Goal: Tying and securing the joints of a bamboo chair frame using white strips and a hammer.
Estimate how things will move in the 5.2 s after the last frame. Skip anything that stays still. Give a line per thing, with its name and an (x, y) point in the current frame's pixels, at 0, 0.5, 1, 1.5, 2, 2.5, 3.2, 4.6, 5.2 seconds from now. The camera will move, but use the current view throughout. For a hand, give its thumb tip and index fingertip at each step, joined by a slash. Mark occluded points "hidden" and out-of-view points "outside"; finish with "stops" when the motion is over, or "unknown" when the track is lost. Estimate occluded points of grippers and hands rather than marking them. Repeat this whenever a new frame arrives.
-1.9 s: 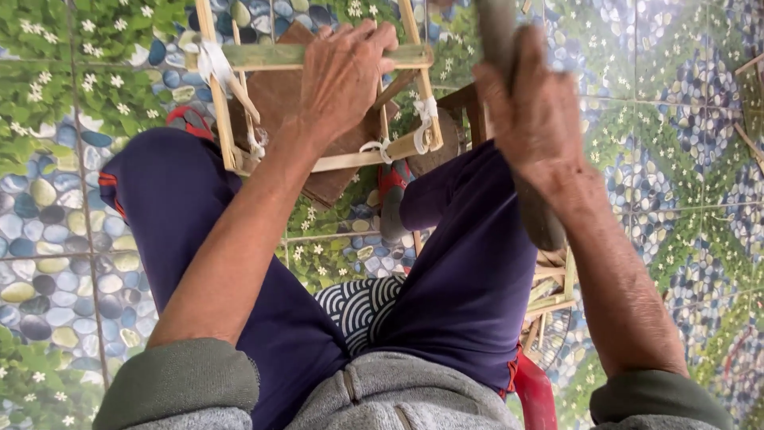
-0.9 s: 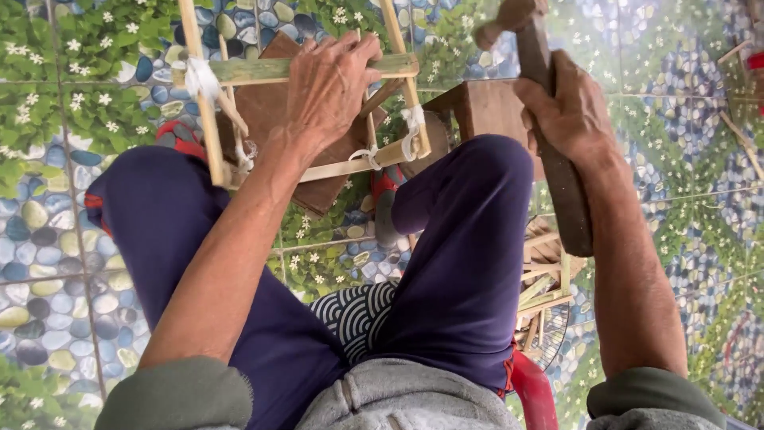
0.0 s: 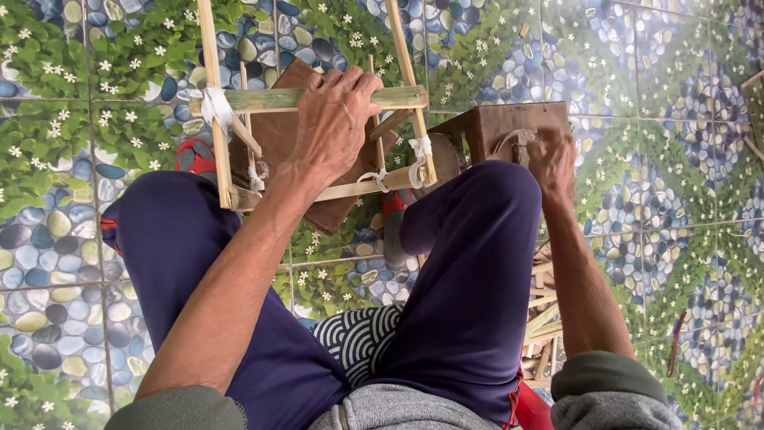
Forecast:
left hand: (377, 104)/(373, 89) (374, 110)/(372, 80) (158, 77)/(161, 65) (193, 97)/(197, 79) (191, 85)/(206, 82) (212, 105)/(199, 82) (211, 108)/(201, 87) (227, 115)/(206, 93) (227, 111)/(210, 83)
right hand: (534, 142)/(538, 136) (418, 111)/(417, 86) (412, 100)/(409, 83) (413, 99)/(414, 81) (413, 106)/(404, 101) (411, 105)/(404, 98) (412, 106)/(405, 98) (405, 114)/(395, 104) (408, 109)/(401, 98)

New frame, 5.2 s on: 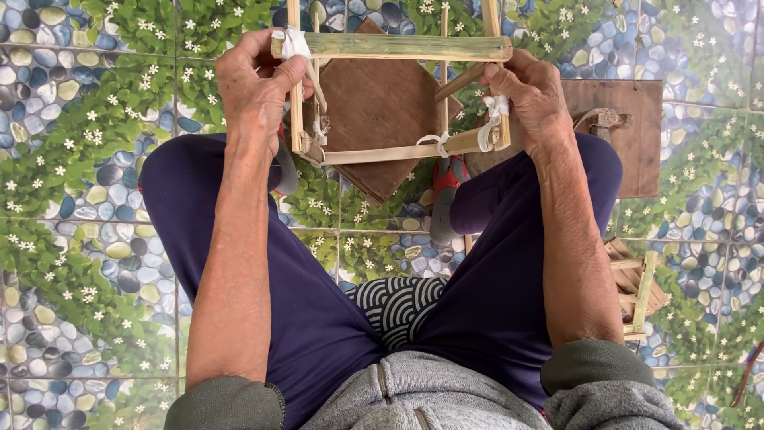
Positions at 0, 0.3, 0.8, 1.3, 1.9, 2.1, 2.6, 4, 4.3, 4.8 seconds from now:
bamboo chair frame with white ties: (396, 64) (395, 64) (396, 61) (396, 65) (390, 65) (391, 63) (389, 60) (397, 82) (395, 82) (391, 86)
left hand: (304, 61)/(291, 32) (299, 60)/(288, 31) (295, 54)/(288, 28) (287, 37)/(274, 17) (276, 36)/(281, 20) (279, 49)/(279, 26) (270, 39)/(280, 26) (283, 95)/(296, 94) (287, 88)/(291, 95) (285, 82)/(290, 83)
right hand: (487, 69)/(479, 58) (486, 68)/(478, 64) (492, 65)/(478, 66) (522, 58)/(522, 42) (513, 68)/(515, 49) (517, 58)/(519, 42) (368, 102)/(364, 109) (487, 34)/(485, 18) (502, 18)/(522, 1) (325, 155)/(323, 126)

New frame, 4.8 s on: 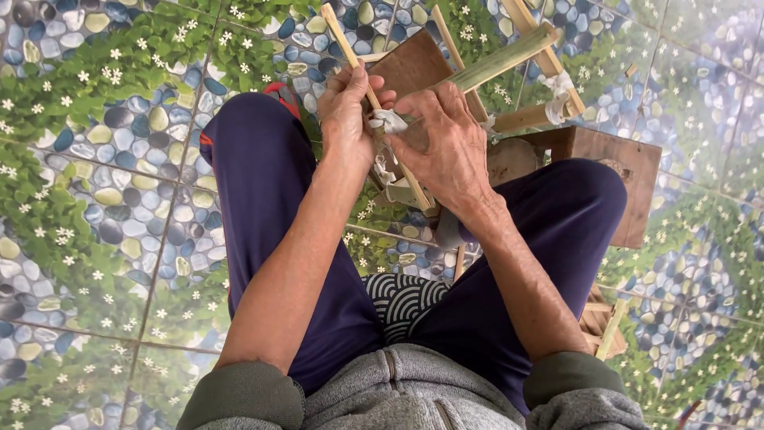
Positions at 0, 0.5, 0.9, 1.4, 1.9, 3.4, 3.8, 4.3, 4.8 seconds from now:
bamboo chair frame with white ties: (466, 91) (460, 89) (455, 87) (446, 89) (449, 82) (453, 85) stops
left hand: (362, 65)/(363, 67) (354, 67)/(361, 68) (369, 118)/(378, 122) (362, 116)/(364, 116) (368, 119)/(373, 113) (364, 113)/(374, 112) (366, 127)/(372, 118) (371, 124)/(373, 113) (380, 124)/(373, 117)
right hand: (392, 138)/(402, 111) (397, 123)/(398, 117) (392, 121)/(393, 102) (395, 125)/(388, 109) (399, 127)/(393, 103) (416, 130)/(390, 99) (417, 131)/(392, 99) (413, 120)/(393, 99) (409, 126)/(402, 91)

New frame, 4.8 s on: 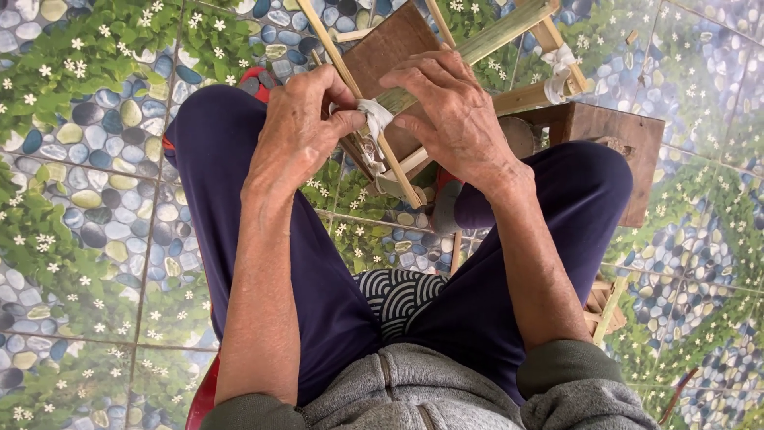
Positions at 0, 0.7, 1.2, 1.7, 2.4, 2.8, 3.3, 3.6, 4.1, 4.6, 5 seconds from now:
left hand: (364, 119)/(355, 112) (336, 68)/(310, 49) (340, 75)/(327, 51) (340, 77)/(327, 53) (340, 75)/(327, 51) (345, 75)/(334, 55) (349, 86)/(317, 36) (356, 96)/(365, 62) (359, 97)/(367, 79) (358, 97)/(364, 82) (341, 104)/(359, 76)
right hand: (397, 119)/(387, 82) (466, 66)/(459, 37) (550, 21)/(557, 3) (556, 22)/outside (556, 29)/(557, 12) (589, 10)/(586, 1) (385, 127)/(395, 103) (379, 131)/(385, 99) (388, 131)/(385, 105) (389, 134)/(385, 110) (387, 113)/(384, 102)

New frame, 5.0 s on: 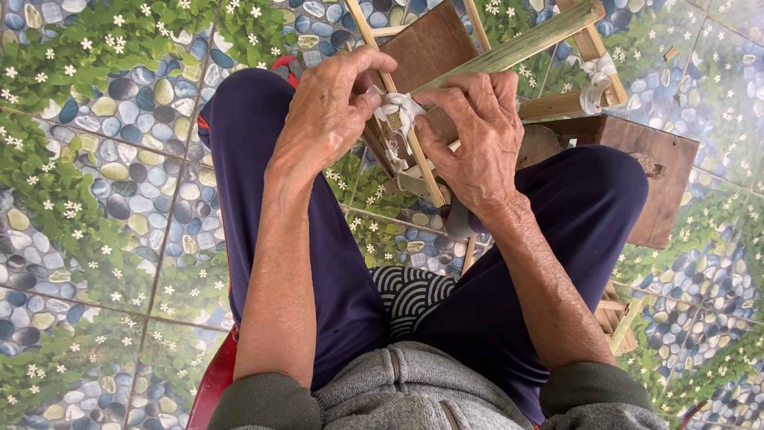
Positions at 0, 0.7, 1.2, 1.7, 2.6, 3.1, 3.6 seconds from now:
left hand: (374, 96)/(396, 69) (383, 111)/(396, 103) (399, 122)/(398, 100) (390, 106)/(400, 97) (386, 133)/(387, 91) (395, 131)/(383, 119) (396, 111)/(383, 114)
right hand: (421, 108)/(419, 96) (415, 112)/(413, 92) (424, 111)/(416, 88) (417, 110)/(414, 90) (416, 130)/(410, 88) (417, 133)/(406, 86) (416, 135)/(403, 90)

